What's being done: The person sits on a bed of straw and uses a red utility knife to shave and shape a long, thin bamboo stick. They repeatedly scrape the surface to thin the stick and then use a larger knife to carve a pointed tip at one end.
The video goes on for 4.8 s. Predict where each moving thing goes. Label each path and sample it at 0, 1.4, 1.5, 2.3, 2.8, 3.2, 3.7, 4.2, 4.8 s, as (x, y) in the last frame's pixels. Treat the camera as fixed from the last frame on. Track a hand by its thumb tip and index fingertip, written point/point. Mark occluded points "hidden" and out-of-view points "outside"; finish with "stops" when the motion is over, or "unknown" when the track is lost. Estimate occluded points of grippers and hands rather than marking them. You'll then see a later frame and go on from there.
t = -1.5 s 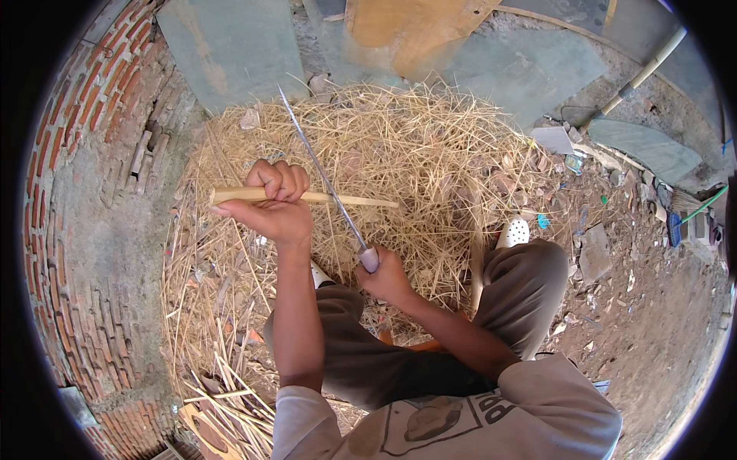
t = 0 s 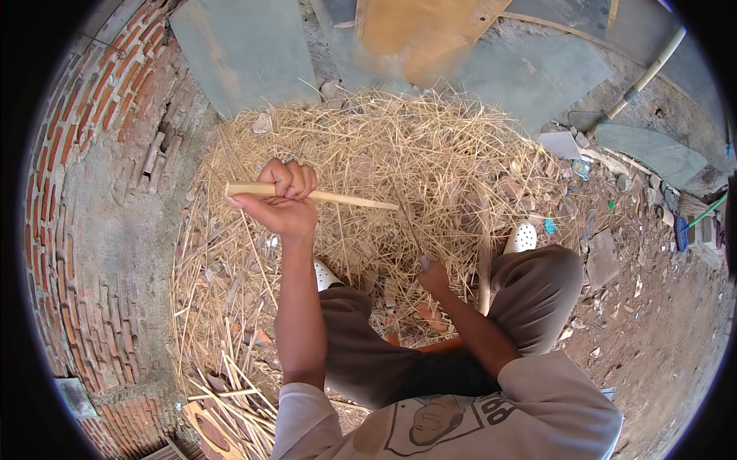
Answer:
long thin bamboo stick: (319, 195) (322, 198) (320, 197) (320, 197) (332, 192) (338, 199) (330, 203) (330, 204) (337, 208)
long machete knife: (413, 233) (420, 230) (413, 204) (409, 201) (427, 246) (424, 239) (414, 170) (411, 169) (418, 250)
left hand: (217, 197)/(277, 188) (230, 207)/(287, 194) (228, 210)/(285, 194) (227, 197)/(286, 186) (251, 183)/(307, 178) (258, 183)/(310, 180) (237, 189)/(301, 183) (236, 188)/(299, 185) (240, 174)/(297, 180)
right hand: (424, 273)/(426, 269) (418, 267)/(422, 271) (425, 255)/(427, 256) (423, 256)/(427, 254) (431, 279)/(436, 276) (424, 273)/(425, 273) (422, 250)/(426, 245) (421, 250)/(423, 241) (427, 283)/(431, 287)

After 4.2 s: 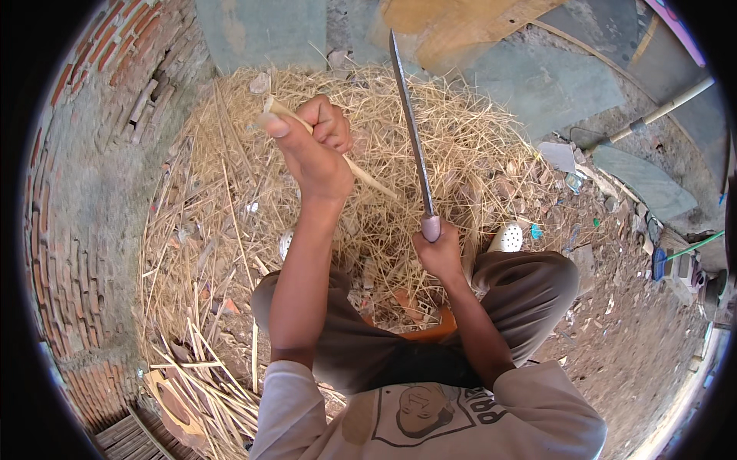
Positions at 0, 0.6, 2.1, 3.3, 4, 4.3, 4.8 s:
long thin bamboo stick: (351, 167) (356, 173) (352, 174) (343, 174) (228, 106) (233, 98) (321, 165)
long machete knife: (417, 149) (403, 235) (408, 225) (401, 184) (419, 175) (399, 177) (364, 182)
left hand: (246, 129)/(314, 141) (251, 115)/(309, 136) (246, 124)/(301, 142) (249, 113)/(294, 142) (214, 118)/(277, 133) (228, 104)/(276, 126) (218, 114)/(265, 141)
right hand: (416, 234)/(418, 225) (408, 269)/(411, 274) (404, 264)/(404, 266) (400, 246)/(404, 244) (411, 242)/(415, 243) (397, 249)/(400, 248) (373, 262)/(378, 255)

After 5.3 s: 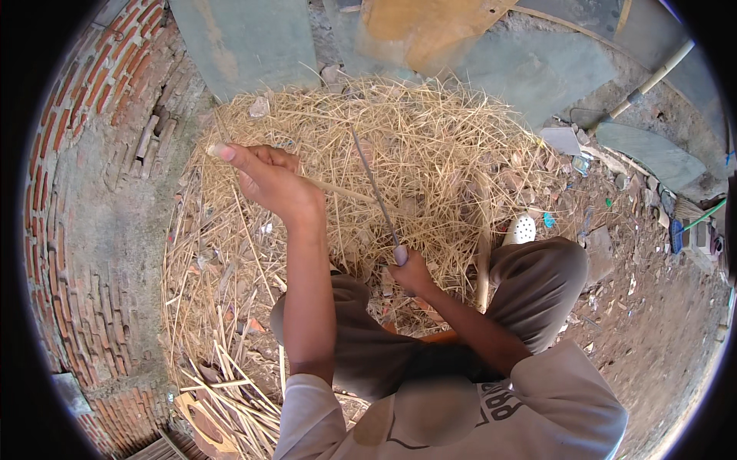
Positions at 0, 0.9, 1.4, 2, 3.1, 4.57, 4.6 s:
long thin bamboo stick: (320, 184) (316, 190) (320, 188) (335, 189) (327, 187) (321, 179) (322, 180)
long machete knife: (380, 202) (343, 191) (371, 200) (405, 233) (375, 195) (398, 193) (397, 192)
left hand: (216, 152)/(265, 171) (210, 175)/(264, 182) (208, 174)/(263, 182) (227, 169)/(283, 182) (209, 167)/(268, 183) (213, 157)/(272, 163) (213, 158)/(272, 163)
right hand: (391, 266)/(396, 260) (370, 263)/(374, 256) (389, 264)/(395, 260) (409, 272)/(416, 267) (394, 259)/(398, 254) (410, 251)/(415, 245) (409, 251)/(414, 245)

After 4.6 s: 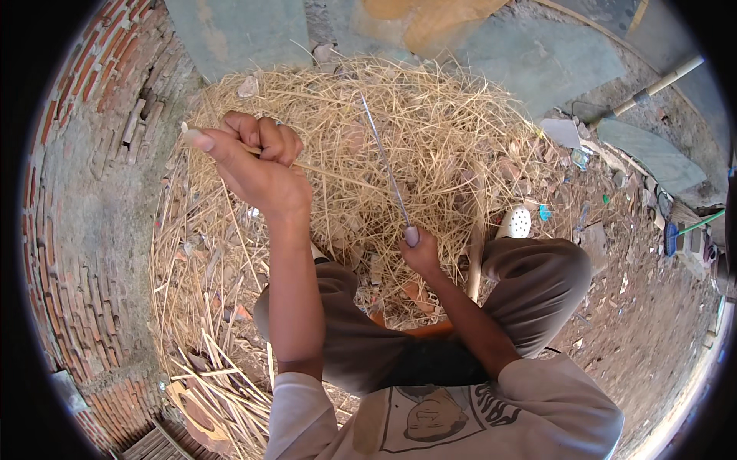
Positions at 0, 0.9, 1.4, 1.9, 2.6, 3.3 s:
long thin bamboo stick: (306, 169) (305, 174) (283, 177) (288, 177) (294, 183) (301, 187)
long machete knife: (390, 177) (413, 186) (386, 168) (388, 190) (318, 180) (364, 183)
left hand: (182, 145)/(251, 149) (174, 153)/(244, 156) (155, 174)/(217, 169) (157, 177)/(220, 168) (156, 194)/(218, 191) (176, 178)/(232, 198)
right hand: (401, 240)/(407, 234) (414, 244)/(418, 244) (393, 238)/(396, 234) (402, 245)/(407, 241) (357, 260)/(358, 248) (382, 269)/(385, 261)

